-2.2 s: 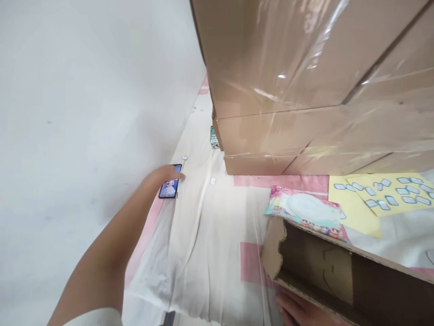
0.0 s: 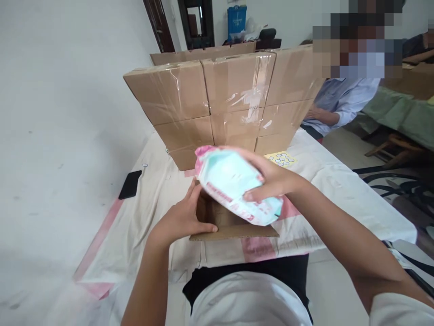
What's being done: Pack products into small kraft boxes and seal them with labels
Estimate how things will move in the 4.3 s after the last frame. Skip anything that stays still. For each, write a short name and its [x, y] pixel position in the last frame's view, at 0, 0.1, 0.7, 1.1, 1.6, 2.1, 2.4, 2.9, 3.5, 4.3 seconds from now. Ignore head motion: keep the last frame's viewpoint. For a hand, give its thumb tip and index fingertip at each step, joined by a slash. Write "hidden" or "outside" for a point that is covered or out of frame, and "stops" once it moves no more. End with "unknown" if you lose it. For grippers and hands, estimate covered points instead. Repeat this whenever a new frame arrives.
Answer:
small kraft box: [231, 220] [236, 222] [233, 204] [228, 201] [230, 204] [234, 206] [235, 206] [235, 202] [241, 198] [237, 197]
pink and blue wet wipes pack: [237, 186] [228, 190] [225, 201] [227, 204] [228, 208] [230, 208] [228, 209] [231, 207] [238, 190] [238, 190]
left hand: [217, 229]/[209, 183] [218, 229]/[212, 183] [205, 224]/[192, 188] [204, 223]/[193, 190] [205, 224]/[193, 191] [205, 222]/[194, 191] [205, 222]/[193, 190] [208, 217]/[195, 187] [195, 226]/[212, 193] [227, 205]/[229, 194]
right hand: [246, 201]/[222, 153] [233, 207]/[210, 165] [233, 212]/[208, 195] [233, 213]/[210, 199] [234, 216]/[211, 200] [236, 217]/[218, 202] [237, 219]/[220, 201] [240, 209]/[222, 194] [281, 210]/[262, 201] [269, 194]/[260, 194]

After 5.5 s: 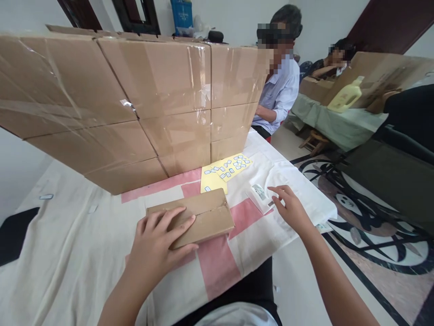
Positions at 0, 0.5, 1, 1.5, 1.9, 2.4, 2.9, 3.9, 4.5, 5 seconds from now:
small kraft box: [191, 220] [184, 213] stops
left hand: [192, 241]/[193, 219] [243, 242]/[252, 230] [262, 191]/[262, 184] [261, 191]/[262, 185] [267, 201]/[261, 183] [270, 206]/[260, 182] [270, 206]/[259, 181] [270, 207]/[258, 181] [270, 208]/[258, 181] [269, 202]/[258, 179]
right hand: [274, 198]/[266, 190] [275, 204]/[262, 193] [271, 201]/[263, 194] [269, 197]/[269, 202] [261, 197]/[268, 203] [261, 189]/[268, 200] [267, 188]/[269, 200] [272, 201]/[285, 216] stops

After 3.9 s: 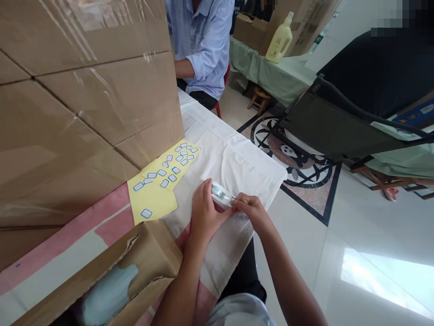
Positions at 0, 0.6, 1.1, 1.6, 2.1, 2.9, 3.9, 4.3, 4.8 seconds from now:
strip of clear tape: hidden hidden hidden hidden hidden [232, 203] [241, 248] [227, 298] hidden
left hand: [231, 204]/[211, 179] [232, 205]/[211, 179] [230, 198]/[210, 177] [228, 202]/[209, 177] [230, 198]/[209, 178] [227, 197]/[206, 179] [246, 263]/[244, 249] outside/[232, 297] unknown
right hand: [232, 201]/[249, 212] [233, 201]/[247, 211] [235, 202]/[249, 209] [235, 204]/[250, 209] [236, 204]/[250, 210] [237, 208]/[253, 211] [259, 259]/[263, 270] outside [206, 294]/[204, 291]

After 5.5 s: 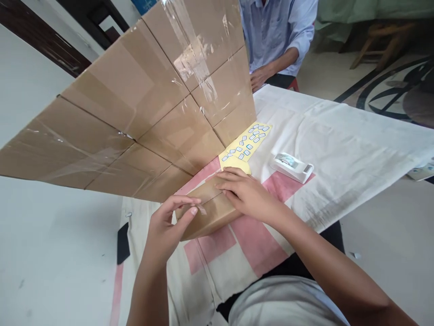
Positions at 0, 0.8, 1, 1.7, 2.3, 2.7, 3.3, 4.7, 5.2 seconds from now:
strip of clear tape: [201, 208] [184, 207] [186, 209] [182, 211] [186, 214] [187, 211] [182, 211] [181, 218] [187, 214]
left hand: [195, 206]/[192, 203] [185, 213]/[179, 206] [185, 211]/[183, 209] [182, 215]/[176, 205] [186, 220]/[179, 208] [184, 221]/[181, 208] [183, 220]/[179, 203] [180, 219]/[174, 211] [188, 221]/[185, 209]

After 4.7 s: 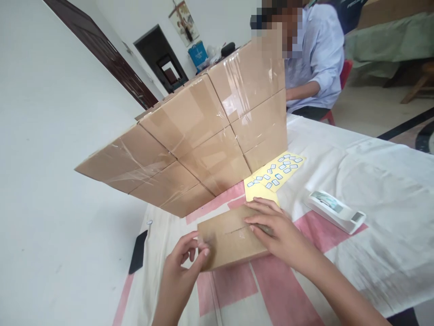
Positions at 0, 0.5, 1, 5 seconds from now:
small kraft box: [233, 235] [235, 241] [237, 248] hidden
strip of clear tape: [205, 244] [210, 241] [212, 239] hidden
left hand: [204, 246]/[198, 235] [211, 249]/[209, 234] [211, 249]/[209, 230] unknown

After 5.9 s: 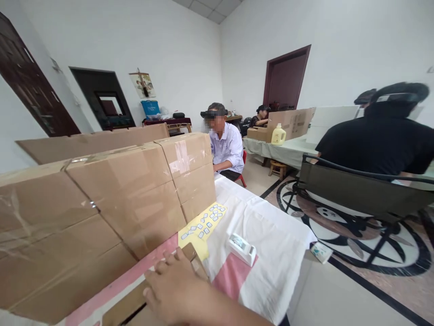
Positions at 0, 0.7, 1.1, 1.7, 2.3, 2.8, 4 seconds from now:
small kraft box: [153, 294] [156, 315] [160, 315] [160, 316] [165, 312] [163, 315] [163, 318]
right hand: [140, 295]/[144, 276] [146, 297]/[135, 290] [147, 297]/[138, 287] [149, 297]/[140, 286] [151, 296]/[144, 282] stops

